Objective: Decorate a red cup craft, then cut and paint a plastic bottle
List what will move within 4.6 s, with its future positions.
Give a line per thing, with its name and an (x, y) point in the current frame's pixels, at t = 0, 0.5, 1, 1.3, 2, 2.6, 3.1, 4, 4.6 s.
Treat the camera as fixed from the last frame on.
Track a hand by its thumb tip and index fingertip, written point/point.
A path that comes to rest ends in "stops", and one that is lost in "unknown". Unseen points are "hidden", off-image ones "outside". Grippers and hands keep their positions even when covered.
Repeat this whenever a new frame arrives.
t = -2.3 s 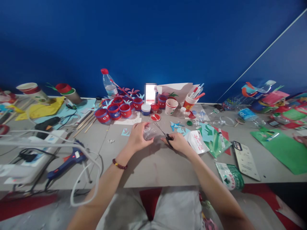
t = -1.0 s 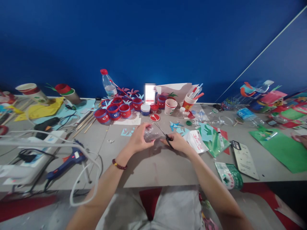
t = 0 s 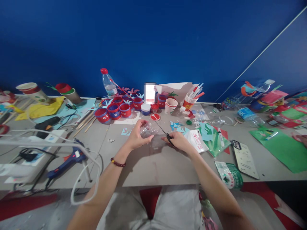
left hand: (153, 136)/(148, 123) (154, 139)/(152, 128) (153, 138)/(152, 127) (153, 137)/(151, 126) (153, 139)/(152, 128) (154, 139)/(152, 128) (154, 140)/(152, 128) (153, 138)/(151, 126) (155, 136)/(150, 120)

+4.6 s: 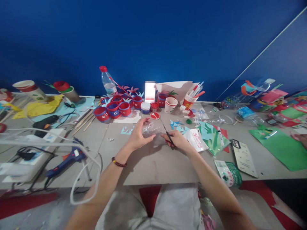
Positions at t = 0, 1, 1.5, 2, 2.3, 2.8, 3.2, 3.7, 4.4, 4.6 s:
clear cut plastic bottle section: (151, 129) (158, 135) (155, 134) (149, 129) (149, 130) (150, 130) (149, 129) (149, 130) stops
left hand: (155, 135)/(150, 119) (157, 140)/(158, 128) (158, 138)/(155, 126) (152, 132)/(148, 120) (152, 133)/(149, 121) (152, 133)/(149, 121) (152, 133)/(149, 121) (154, 133)/(148, 121) (155, 136)/(153, 123) (154, 136)/(151, 122)
right hand: (160, 136)/(167, 142) (162, 130)/(165, 133) (163, 130)/(165, 132) (162, 138)/(165, 141) (161, 138)/(166, 143) (161, 138)/(168, 144) (161, 138)/(167, 143) (158, 139)/(166, 144) (162, 137)/(170, 142) (161, 136)/(168, 142)

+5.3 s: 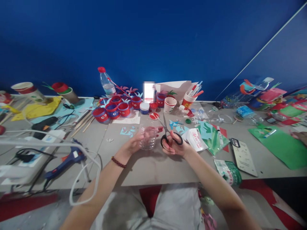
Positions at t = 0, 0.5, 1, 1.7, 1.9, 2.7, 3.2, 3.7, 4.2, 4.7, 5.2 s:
clear cut plastic bottle section: (148, 139) (148, 136) (145, 131) (144, 128) (149, 134) (153, 141) (156, 142) (156, 141) (155, 142) (151, 137) (152, 137)
black-handled scissors: (168, 134) (168, 134) (166, 135) (171, 130) (169, 130) (166, 132) (161, 135) (162, 135) (163, 134) (160, 138) (160, 138)
left hand: (146, 136)/(157, 129) (145, 134)/(155, 127) (139, 129)/(152, 124) (141, 125)/(148, 123) (147, 131)/(153, 130) (151, 141)/(158, 130) (160, 147)/(163, 135) (161, 147)/(164, 135) (160, 144)/(163, 136) (153, 137)/(156, 129) (154, 136)/(156, 129)
right hand: (170, 131)/(170, 148) (167, 131)/(167, 147) (165, 132)/(165, 148) (161, 131)/(163, 134) (159, 135)/(163, 131) (161, 135)/(165, 141) (161, 139)/(163, 144) (162, 138)/(163, 142) (163, 138)/(163, 140) (176, 136)/(172, 135) unknown

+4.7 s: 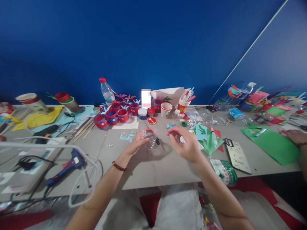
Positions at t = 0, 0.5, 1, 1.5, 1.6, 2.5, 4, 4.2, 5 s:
clear cut plastic bottle section: (149, 139) (150, 139) (150, 139) (150, 138) (150, 138) (147, 135) (149, 134) (149, 134) (147, 131)
black-handled scissors: (156, 139) (156, 139) (156, 139) (158, 138) (158, 138) (201, 100) (191, 98) stops
left hand: (151, 139)/(154, 132) (151, 139)/(153, 132) (151, 138)/(153, 131) (149, 136)/(152, 130) (149, 136)/(152, 131) (144, 132)/(149, 127) (148, 133)/(151, 128) (148, 133)/(151, 128) (145, 130)/(147, 125)

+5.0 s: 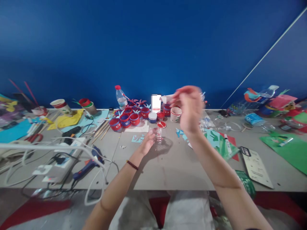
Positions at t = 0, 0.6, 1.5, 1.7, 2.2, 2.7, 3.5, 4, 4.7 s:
clear cut plastic bottle section: (157, 135) (153, 134) (153, 132) (155, 133) (160, 131) (163, 129) (157, 127) stops
red paintbrush: (131, 100) (134, 102) (165, 81) (179, 103) (191, 106) (189, 99) (177, 107) (172, 109) (174, 107)
left hand: (155, 135)/(158, 130) (150, 131)/(155, 129) (154, 131)/(154, 128) (156, 133)/(156, 129) (163, 130)/(161, 128) (167, 133)/(163, 123) (161, 126)/(158, 123) (163, 128)/(159, 123) (163, 129)/(159, 122)
right hand: (168, 100)/(168, 95) (137, 106)/(137, 104) (158, 91)/(155, 89) (178, 100)/(176, 93) (186, 96)/(182, 95) (175, 100)/(172, 101) (170, 110)/(168, 109) (169, 112)/(166, 114) (170, 111)/(167, 113)

